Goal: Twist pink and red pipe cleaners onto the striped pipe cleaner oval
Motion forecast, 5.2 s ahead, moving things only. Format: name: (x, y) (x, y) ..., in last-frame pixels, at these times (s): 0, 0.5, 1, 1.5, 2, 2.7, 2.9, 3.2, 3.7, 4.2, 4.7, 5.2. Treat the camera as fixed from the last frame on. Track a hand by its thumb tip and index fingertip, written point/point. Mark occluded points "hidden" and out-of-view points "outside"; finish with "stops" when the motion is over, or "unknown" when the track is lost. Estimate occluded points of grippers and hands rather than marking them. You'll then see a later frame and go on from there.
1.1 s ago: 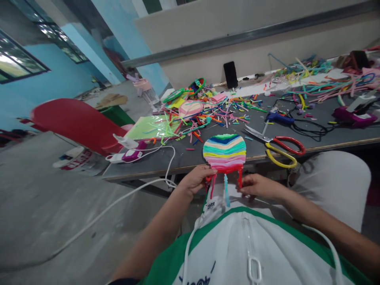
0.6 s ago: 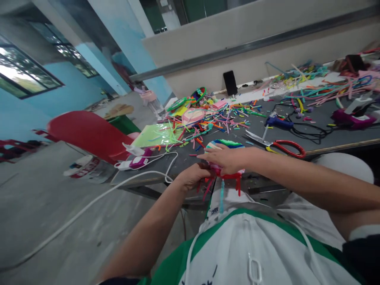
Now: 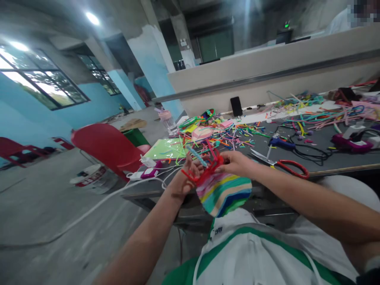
striped pipe cleaner oval: (223, 190) (231, 208) (232, 213) (231, 213) (231, 214) (231, 214) (231, 214) (231, 214) (230, 208) stops
left hand: (195, 155)/(206, 160) (219, 178)/(216, 176) (224, 185)/(221, 185) (225, 188)/(219, 189) (225, 187)/(223, 186) (226, 194)/(224, 187) (225, 191)/(225, 188) (225, 191)/(224, 188) (216, 184)/(221, 180) (214, 189)/(214, 186) (215, 189)/(214, 190) (215, 189)/(218, 188)
right hand: (216, 172)/(218, 168) (227, 186)/(228, 181) (237, 176)/(236, 176) (237, 181)/(237, 184) (235, 184)/(232, 179) (234, 190)/(231, 186) (235, 189)/(233, 186) (234, 186)/(236, 187) (235, 181)/(238, 184) (240, 180)/(242, 182) (239, 183)/(241, 186) (239, 184)/(241, 187)

